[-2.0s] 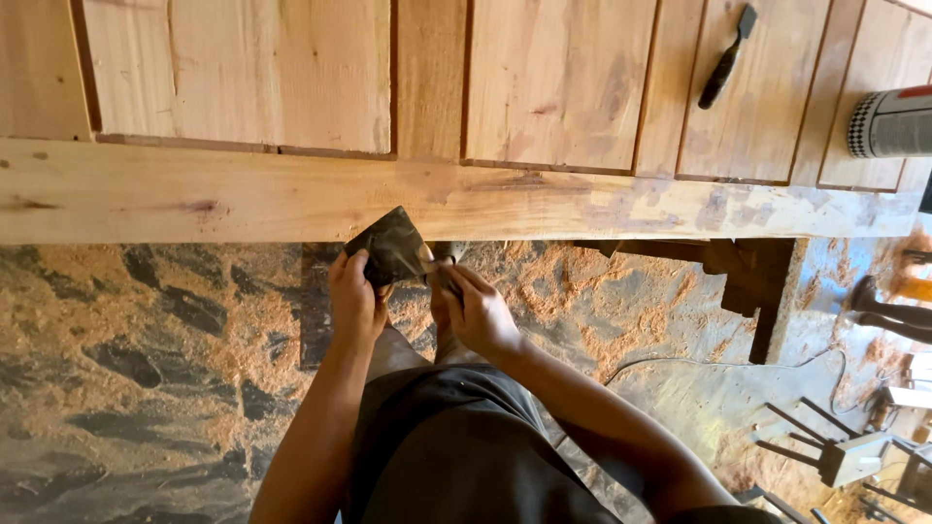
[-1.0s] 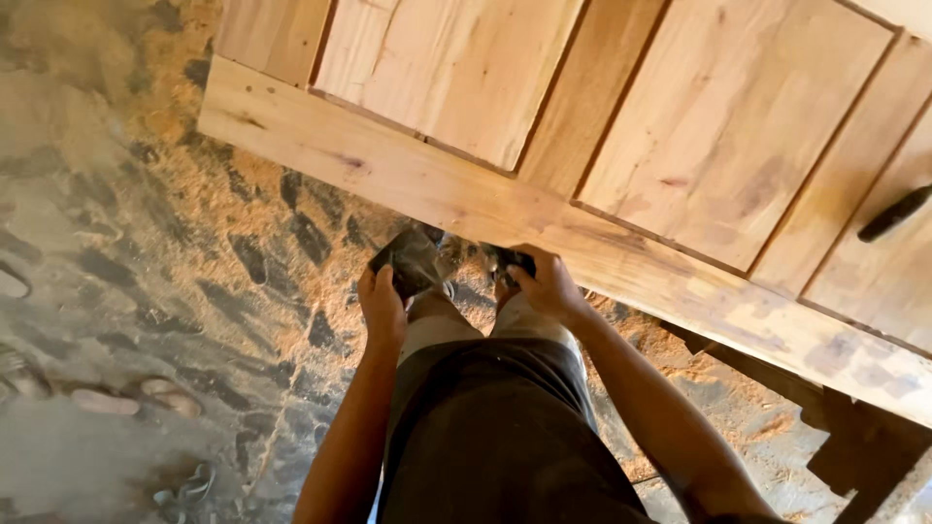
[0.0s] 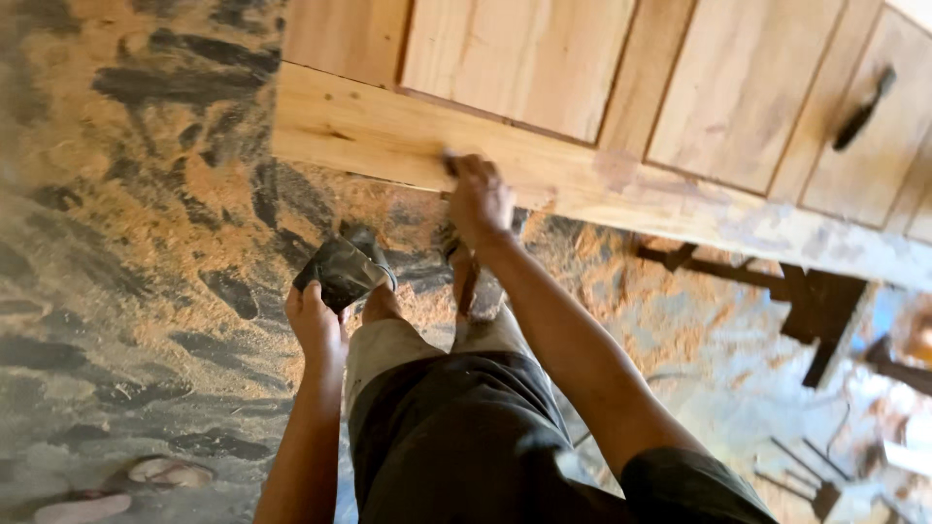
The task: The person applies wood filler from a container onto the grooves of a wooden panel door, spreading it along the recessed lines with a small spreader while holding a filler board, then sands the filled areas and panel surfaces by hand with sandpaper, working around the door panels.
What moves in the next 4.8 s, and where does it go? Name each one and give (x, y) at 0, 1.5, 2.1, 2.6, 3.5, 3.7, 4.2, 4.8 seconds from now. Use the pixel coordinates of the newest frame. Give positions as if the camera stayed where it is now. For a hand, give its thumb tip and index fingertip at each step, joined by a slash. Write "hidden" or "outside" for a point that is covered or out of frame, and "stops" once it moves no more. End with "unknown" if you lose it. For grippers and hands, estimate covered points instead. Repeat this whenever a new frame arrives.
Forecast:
wide metal filler plate: (341, 272) (351, 285) (290, 307) (252, 297) (148, 148) (149, 147) (129, 106) (54, 57)
small dark spreader: (451, 164) (418, 220) (336, 101) (339, 64) (286, 118) (417, 107) (300, 99) (260, 93)
left hand: (314, 267)/(318, 251) (325, 278)/(330, 264) (263, 307)/(270, 294) (223, 300)/(233, 289) (107, 137)/(125, 124) (108, 129)/(125, 124) (86, 77)/(102, 82) (16, 19)/(14, 34)
right hand: (466, 163)/(444, 138) (425, 204)/(416, 179) (331, 93)/(320, 84) (329, 61)/(320, 57) (308, 92)/(289, 73) (410, 90)/(407, 90) (314, 95)/(305, 79) (271, 80)/(275, 63)

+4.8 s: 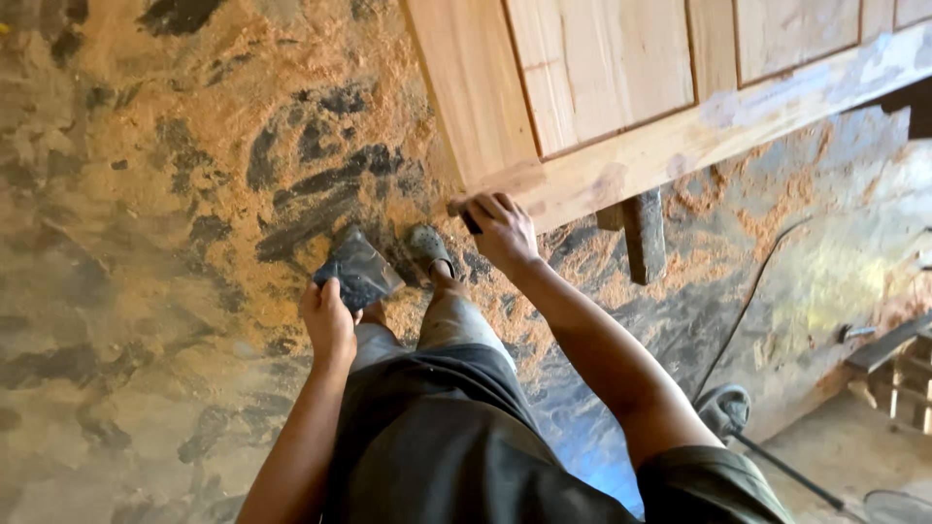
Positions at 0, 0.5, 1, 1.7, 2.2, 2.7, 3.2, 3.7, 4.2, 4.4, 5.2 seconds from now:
wide metal filler plate: (358, 272) (374, 264) (379, 254) (400, 234) (448, 182) (449, 168) (490, 146) (504, 146) (517, 102) (494, 90) outside
small dark spreader: (467, 218) (519, 204) (525, 172) (485, 185) (474, 240) (525, 219) (577, 221) (579, 225) (562, 174) (535, 111) outside
left hand: (332, 263)/(336, 272) (350, 254)/(357, 263) (355, 240)/(362, 246) (378, 216)/(383, 220) (423, 167)/(423, 169) (429, 148)/(435, 151) (470, 126)/(470, 132) (495, 120)/(500, 132) (522, 70)/(522, 87) (506, 60)/(503, 78) outside
right hand: (470, 206)/(466, 193) (525, 208)/(509, 196) (522, 169)/(508, 160) (494, 191)/(481, 173) (486, 247)/(482, 219) (515, 226)/(519, 199) (568, 223)/(576, 201) (579, 225)/(576, 206) (557, 186)/(564, 163) (533, 126)/(530, 104) outside

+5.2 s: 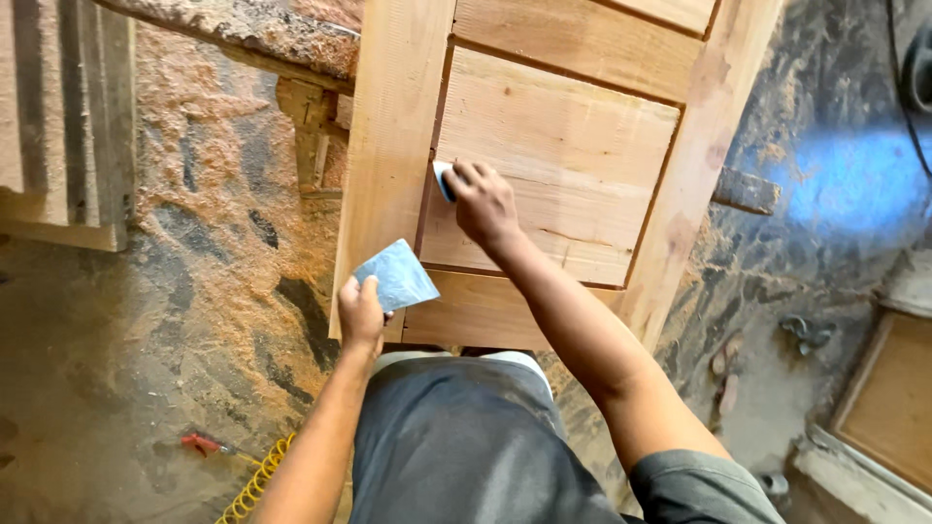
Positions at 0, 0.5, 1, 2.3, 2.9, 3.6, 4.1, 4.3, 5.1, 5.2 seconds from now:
wide metal filler plate: (395, 278) (403, 262) (433, 271) (412, 288) (402, 278) (450, 270) (452, 275) (452, 275) (392, 274) (398, 268)
small dark spreader: (444, 180) (490, 184) (537, 200) (478, 172) (547, 188) (567, 198) (583, 208) (535, 188) (445, 206) (463, 225)
left hand: (373, 273)/(385, 275) (381, 257)/(393, 257) (411, 265)/(421, 268) (390, 284)/(401, 284) (378, 273)/(390, 275) (427, 264)/(438, 268) (433, 267)/(440, 271) (433, 267)/(443, 268) (371, 269)/(383, 273) (378, 263)/(389, 267)
right hand: (459, 178)/(439, 164) (498, 196)/(482, 178) (548, 210)/(537, 192) (482, 186)/(486, 161) (547, 184)/(530, 173) (576, 200)/(560, 187) (592, 207)/(582, 190) (544, 196)/(523, 178) (458, 208)/(442, 198) (461, 228)/(455, 212)

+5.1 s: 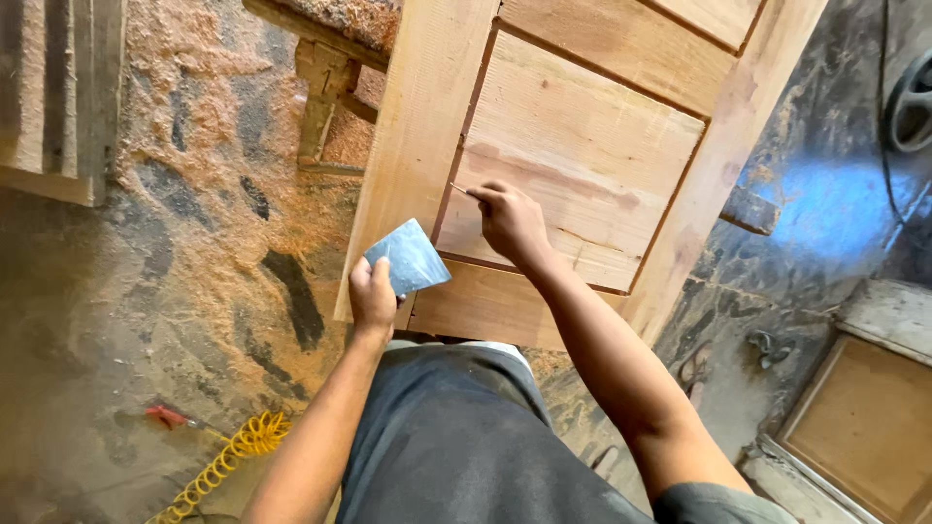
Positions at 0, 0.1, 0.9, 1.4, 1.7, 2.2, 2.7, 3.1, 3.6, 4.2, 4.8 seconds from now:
wide metal filler plate: (406, 258) (413, 252) (448, 235) (484, 235) (496, 232) (429, 196) (410, 211) (417, 213) (419, 216) stops
small dark spreader: (467, 194) (485, 214) (506, 273) (512, 288) (589, 217) (541, 163) (482, 123) (483, 125) (483, 125) (482, 136) (485, 113)
left hand: (386, 251)/(397, 255) (393, 245)/(404, 250) (423, 232)/(436, 232) (457, 231)/(470, 229) (472, 221)/(486, 218) (415, 207)/(423, 209) (407, 236)/(405, 222) (415, 239)/(417, 230) (417, 241)/(411, 230) (419, 241)/(408, 224) (424, 236)/(434, 236)
right hand: (481, 197)/(466, 185) (483, 218)/(477, 201) (499, 281)/(502, 262) (525, 290)/(527, 259) (588, 220)/(576, 209) (544, 168)/(522, 170) (493, 106)/(472, 123) (487, 134)/(474, 134) (487, 134)/(473, 133) (489, 111)/(477, 134) (486, 109)/(478, 113)

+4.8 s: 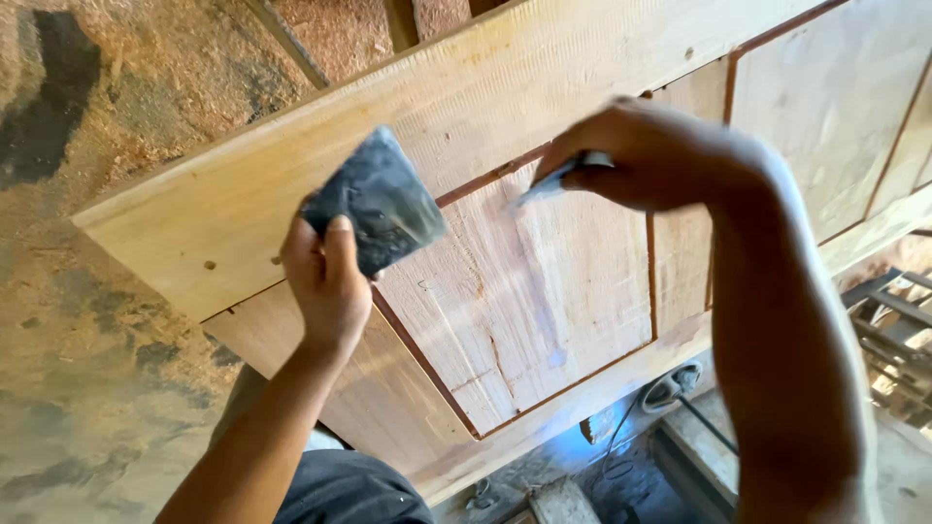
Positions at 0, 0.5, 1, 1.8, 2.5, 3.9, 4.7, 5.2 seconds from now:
wide metal filler plate: (374, 204) (524, 308) (558, 409) (533, 332) (329, 168) (320, 179) (303, 158) (448, 285)
small dark spreader: (553, 179) (572, 374) (656, 394) (606, 431) (582, 214) (551, 156) (596, 181) (555, 322)
left hand: (348, 227)/(358, 236) (503, 290)/(511, 307) (533, 355)/(549, 361) (511, 302)/(505, 325) (300, 194)/(310, 204) (290, 213)/(284, 185) (279, 201)/(281, 188) (416, 268)/(416, 266)
right hand: (560, 178)/(544, 171) (568, 382)/(577, 355) (700, 379)/(669, 381) (601, 463)/(596, 439) (588, 225)/(568, 211) (536, 151)/(544, 159) (595, 200)/(594, 189) (552, 308)/(559, 305)

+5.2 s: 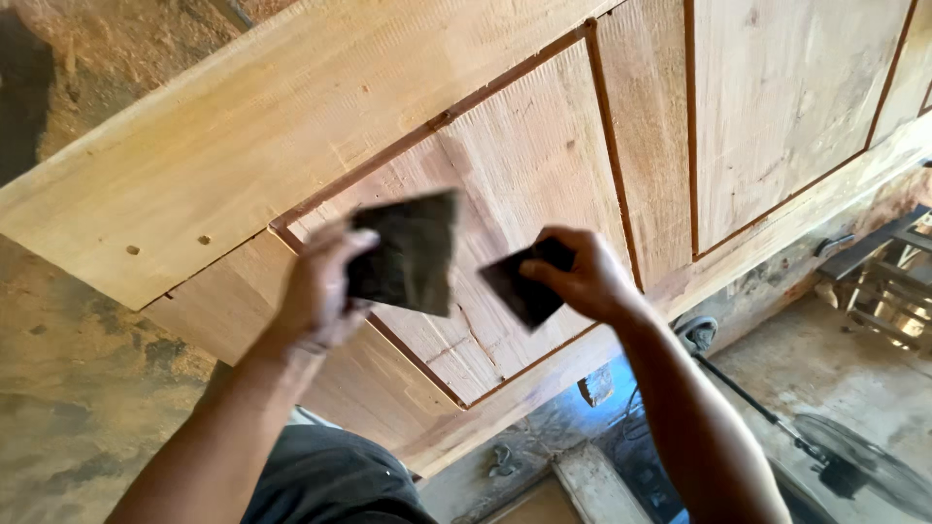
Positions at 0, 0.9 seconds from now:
wide metal filler plate: (405, 252) (251, 119)
small dark spreader: (527, 282) (470, 134)
left hand: (368, 237)/(369, 235) (212, 149)/(221, 132)
right hand: (522, 268)/(531, 265) (477, 143)/(462, 133)

